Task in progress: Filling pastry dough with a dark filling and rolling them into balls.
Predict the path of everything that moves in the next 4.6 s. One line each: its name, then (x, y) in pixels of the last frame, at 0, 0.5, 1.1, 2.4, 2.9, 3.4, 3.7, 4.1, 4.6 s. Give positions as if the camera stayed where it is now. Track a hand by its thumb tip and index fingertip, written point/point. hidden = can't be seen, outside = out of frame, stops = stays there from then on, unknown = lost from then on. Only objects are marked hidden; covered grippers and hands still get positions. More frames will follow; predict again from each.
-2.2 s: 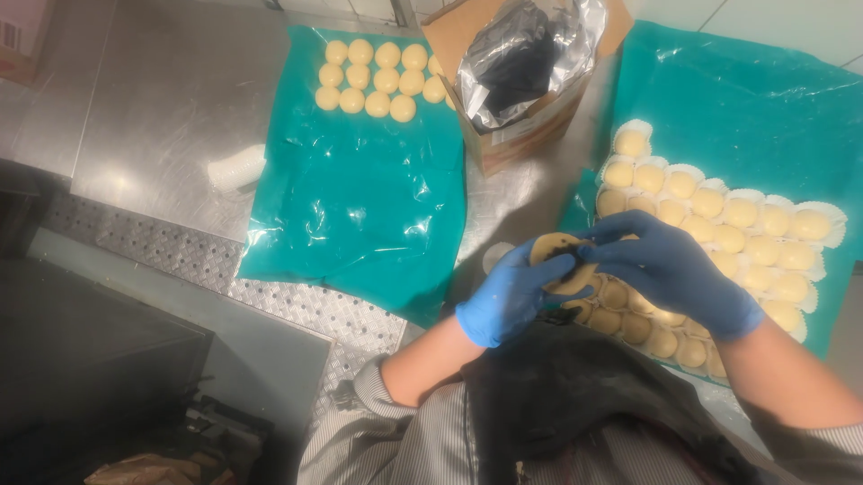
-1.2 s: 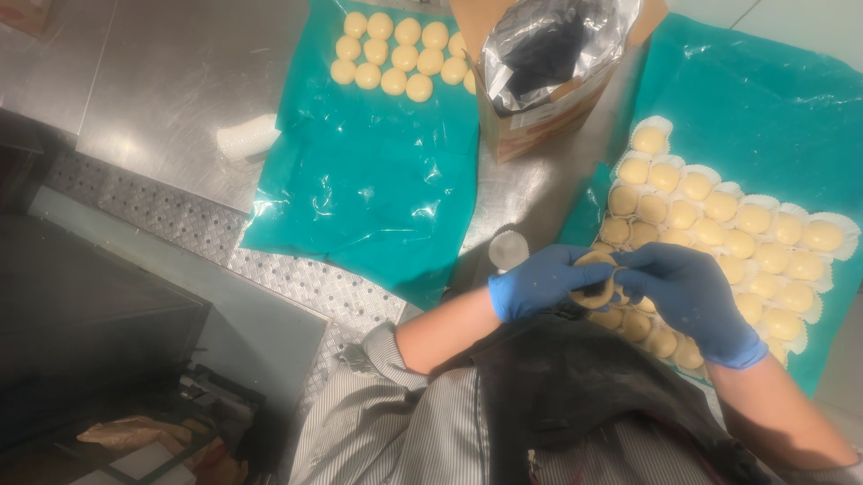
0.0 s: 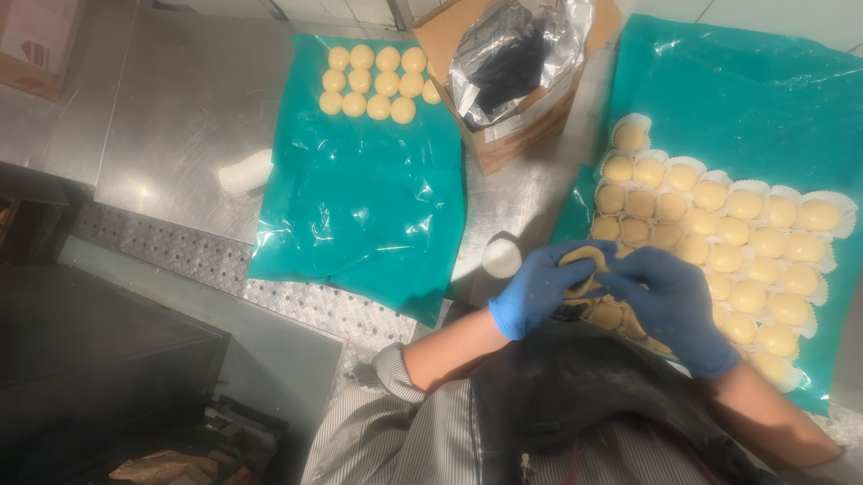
dough piece with dark filling: (583, 271) (581, 293) (584, 312) (594, 304) (582, 286) (596, 300) (593, 280) (598, 300) (598, 298)
left hand: (590, 267)/(608, 257) (588, 301)/(597, 289) (579, 306)/(605, 283) (584, 304)/(595, 295) (590, 275)/(609, 257) (589, 287)/(615, 262) (600, 272)/(625, 257) (611, 296)/(633, 273) (605, 299)/(625, 286)
right hand: (608, 280)/(611, 274) (606, 294)/(610, 283) (589, 331)/(599, 308) (615, 304)/(615, 296) (598, 295)/(602, 294) (611, 297)/(615, 293) (609, 291)/(614, 288) (601, 313)/(612, 295) (596, 315)/(604, 290)

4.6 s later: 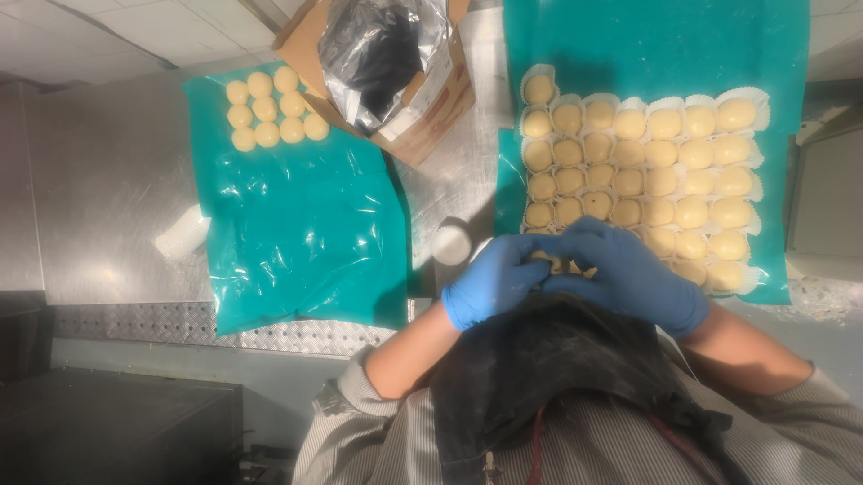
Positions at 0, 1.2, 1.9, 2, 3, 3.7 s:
dough piece with dark filling: (546, 264) (520, 284) (532, 273) (534, 271) (520, 247) (512, 288)
left hand: (550, 264)/(568, 244) (460, 227)/(553, 195) (484, 197)/(585, 191) (492, 207)/(570, 191) (548, 252)/(545, 207) (435, 233)/(525, 167)
right hand: (550, 281)/(550, 254) (522, 291)/(539, 279) (508, 305)/(525, 285) (522, 294)/(544, 286) (620, 209)/(576, 202) (495, 314)/(494, 250)

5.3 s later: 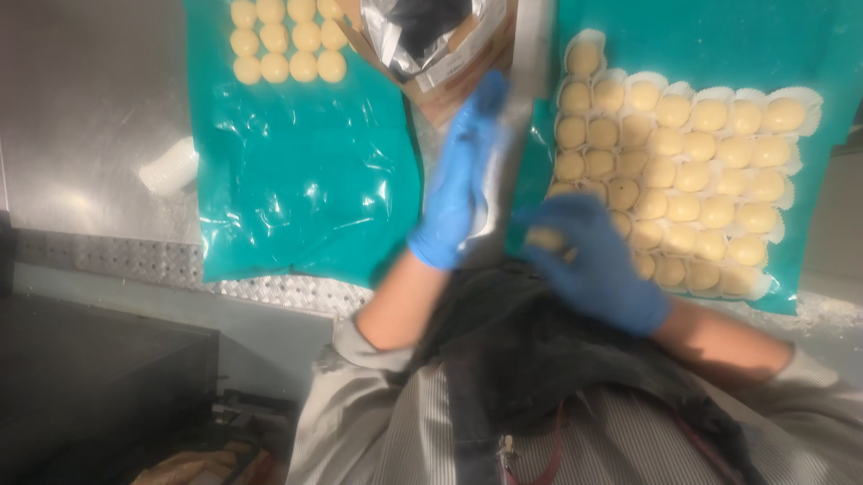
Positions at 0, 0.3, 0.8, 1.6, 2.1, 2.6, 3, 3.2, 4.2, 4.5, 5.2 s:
dough piece with dark filling: (546, 241) (649, 232) (695, 242) (674, 221) (634, 211) (629, 190) (640, 50) (632, 46) (625, 45) stops
white paper baking cup: hidden (462, 220) (469, 228) (576, 206) (606, 216) (623, 184) (634, 48) (628, 42) stops
plain yellow dough piece: (332, 66) (332, 66) (332, 66) (332, 66) (332, 66) (332, 66) (332, 66) (332, 66) (321, 50) (315, 62) (623, 176)
left hand: (454, 151)/(497, 110) (447, 212)/(448, 204) (451, 219)/(441, 224) (559, 185)/(585, 167) (600, 180)/(611, 174) (585, 202)/(593, 156) (474, 219)/(488, 200) (437, 213)/(451, 196) (279, 31)/(280, 39) (310, 59)/(310, 56) (591, 206)/(599, 148)
right hand: (532, 253)/(529, 228) (655, 217)/(632, 210) (695, 216)/(670, 215) (636, 204)/(614, 198) (607, 216)/(613, 183) (605, 186)/(618, 145) (646, 47)/(657, 33) (637, 41)/(643, 31) (678, 214)/(681, 201) (696, 228)/(698, 216) (611, 167)/(606, 152)

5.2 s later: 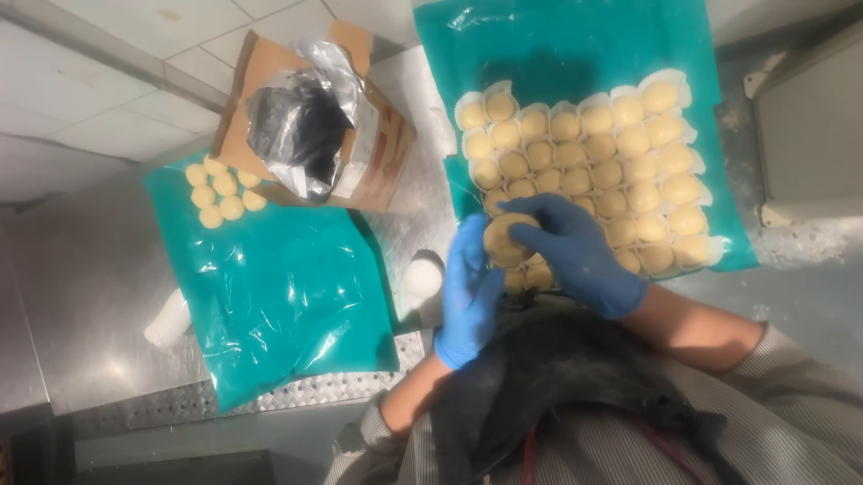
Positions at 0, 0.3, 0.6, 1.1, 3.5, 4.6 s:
plain yellow dough piece: (510, 240) (538, 246) (556, 252) (594, 258) (726, 248) (530, 301)
left hand: (508, 264)/(488, 217) (509, 253)/(523, 225) (536, 259)/(539, 235) (562, 261)/(559, 245) (618, 273)/(629, 256) (516, 307)/(506, 275)
right hand: (511, 225)/(507, 210) (529, 258)/(538, 204) (558, 245)/(563, 229) (569, 276)/(576, 222) (679, 271)/(665, 219) (536, 291)/(538, 282)

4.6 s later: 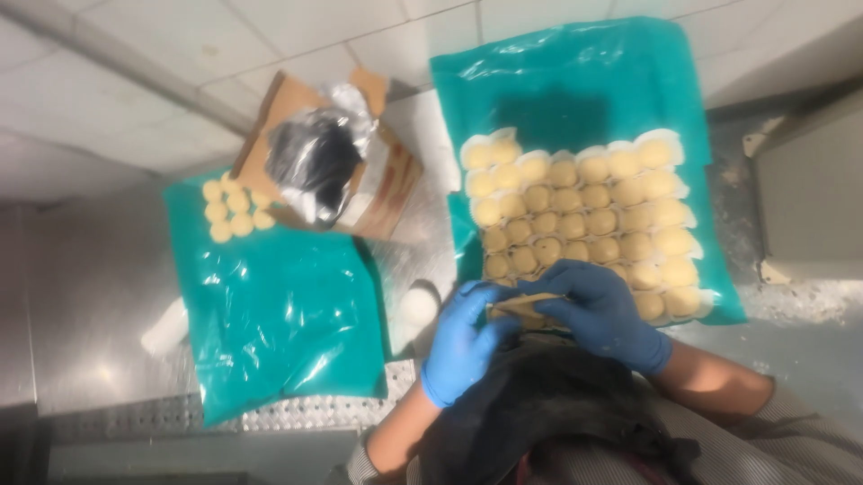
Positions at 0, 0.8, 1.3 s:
plain yellow dough piece: (526, 307) (380, 370) (279, 363)
left hand: (513, 320)/(506, 289) (381, 389)/(362, 365) (287, 352)/(304, 321)
right hand: (533, 307)/(535, 298) (380, 373)/(385, 370) (264, 371)/(273, 362)

